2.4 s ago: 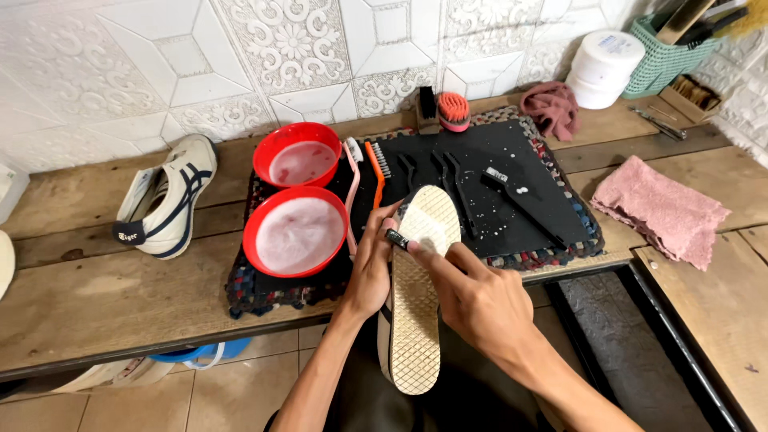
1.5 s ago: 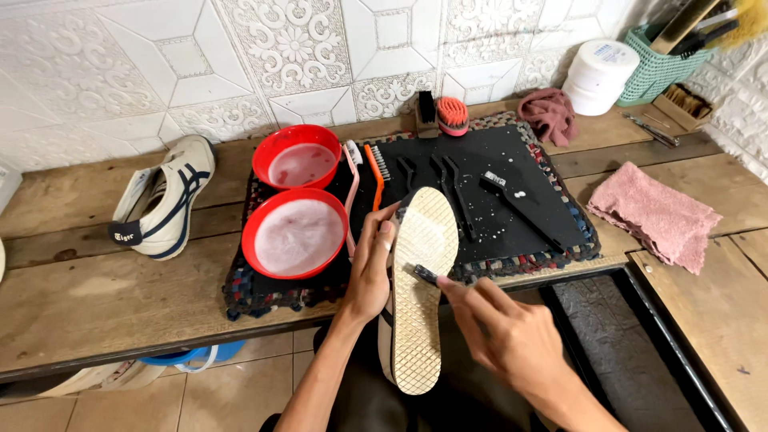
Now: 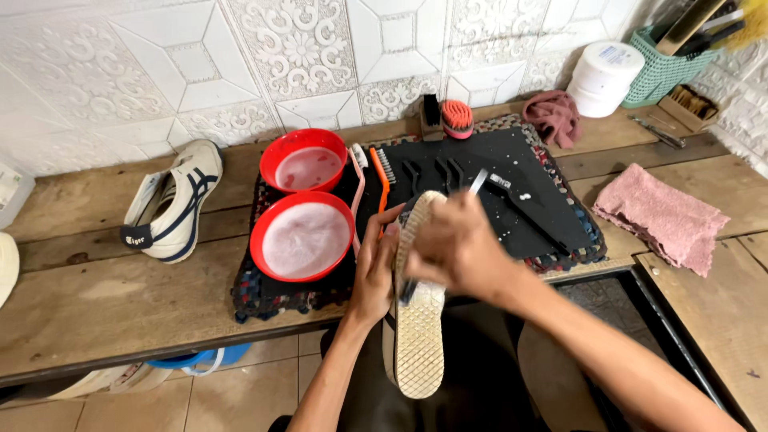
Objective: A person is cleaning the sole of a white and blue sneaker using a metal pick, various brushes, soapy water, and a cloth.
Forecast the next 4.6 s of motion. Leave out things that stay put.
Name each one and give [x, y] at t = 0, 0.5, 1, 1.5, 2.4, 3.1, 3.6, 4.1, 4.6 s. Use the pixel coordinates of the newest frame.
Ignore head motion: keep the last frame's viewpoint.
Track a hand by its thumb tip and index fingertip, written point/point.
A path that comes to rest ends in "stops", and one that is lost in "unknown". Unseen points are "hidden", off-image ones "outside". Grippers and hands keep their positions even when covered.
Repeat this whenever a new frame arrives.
small black wire brush: [442, 240] [454, 245] [467, 228] [438, 275] [474, 231] [474, 264] [471, 283] [457, 295] [471, 272]
left hand: [390, 224]/[404, 202] [390, 220]/[404, 201] [407, 229]/[407, 202] [406, 231]/[408, 205] [409, 235]/[403, 211] [409, 231]/[406, 207] [404, 228]/[396, 205] stops
right hand: [412, 232]/[442, 246] [419, 242]/[447, 258] [436, 217]/[463, 245] [409, 267]/[441, 277] [428, 251]/[460, 266] [434, 275]/[463, 298] [452, 266]/[468, 305] [441, 267]/[456, 299] [456, 243]/[468, 272]

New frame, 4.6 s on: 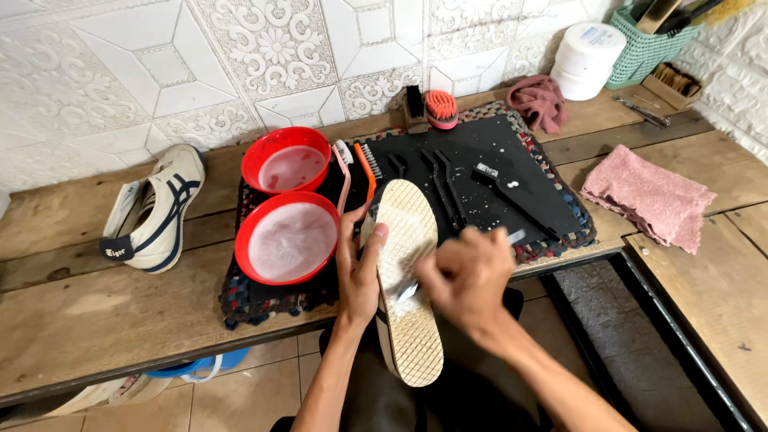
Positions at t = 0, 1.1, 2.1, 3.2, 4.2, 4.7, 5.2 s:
small black wire brush: [458, 265] [453, 248] [423, 270] [437, 276] [462, 270] [468, 268] [510, 210]
right hand: [441, 237]/[455, 266] [433, 223]/[453, 246] [390, 251]/[423, 268] [398, 289]/[433, 305] [430, 275]/[458, 293] [435, 255]/[465, 283] [510, 209]/[507, 204]

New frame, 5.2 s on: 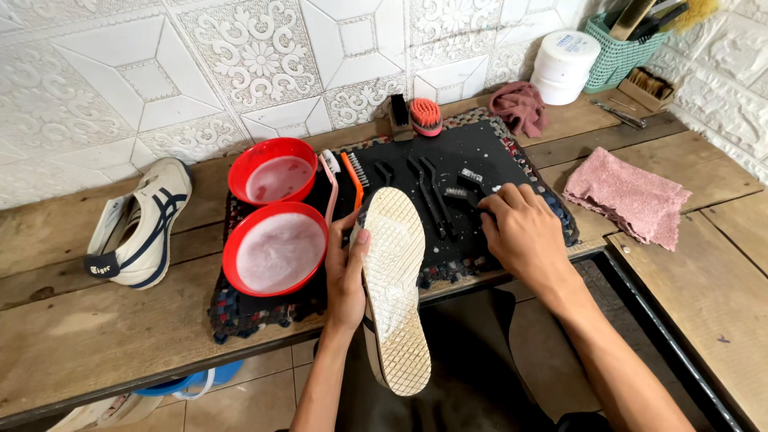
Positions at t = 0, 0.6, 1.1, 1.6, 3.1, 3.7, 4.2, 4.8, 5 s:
light pink cloth: [626, 196] [622, 172] [394, 257] [454, 225] [402, 370] [397, 246] [452, 363] [398, 300] [428, 388]
left hand: [367, 232]/[366, 209] [352, 234]/[366, 213] [339, 235]/[357, 215] [351, 227]/[366, 206] [366, 243]/[380, 224] [343, 243]/[367, 215] [334, 251]/[357, 214] [345, 258]/[336, 202] [362, 263]/[364, 215]
right hand: [494, 212]/[491, 207] [628, 196]/[629, 180] [407, 282]/[385, 254] [457, 252]/[447, 230] [420, 385]/[402, 370] [428, 260]/[390, 223] [452, 370]/[428, 382] [418, 364]/[373, 290] [450, 407]/[384, 393]

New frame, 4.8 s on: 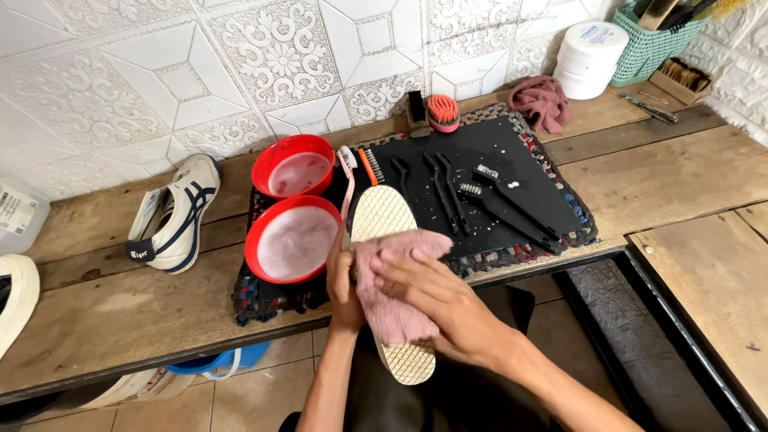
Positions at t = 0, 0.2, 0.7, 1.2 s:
light pink cloth: [396, 286] [424, 369] [388, 307] [388, 295]
left hand: [356, 248]/[348, 195] [370, 253]/[375, 207] [373, 243]/[385, 208] [382, 237]/[386, 205]
right hand: [417, 349]/[379, 279] [443, 389]/[386, 375] [380, 316]/[371, 284] [381, 302]/[381, 298]

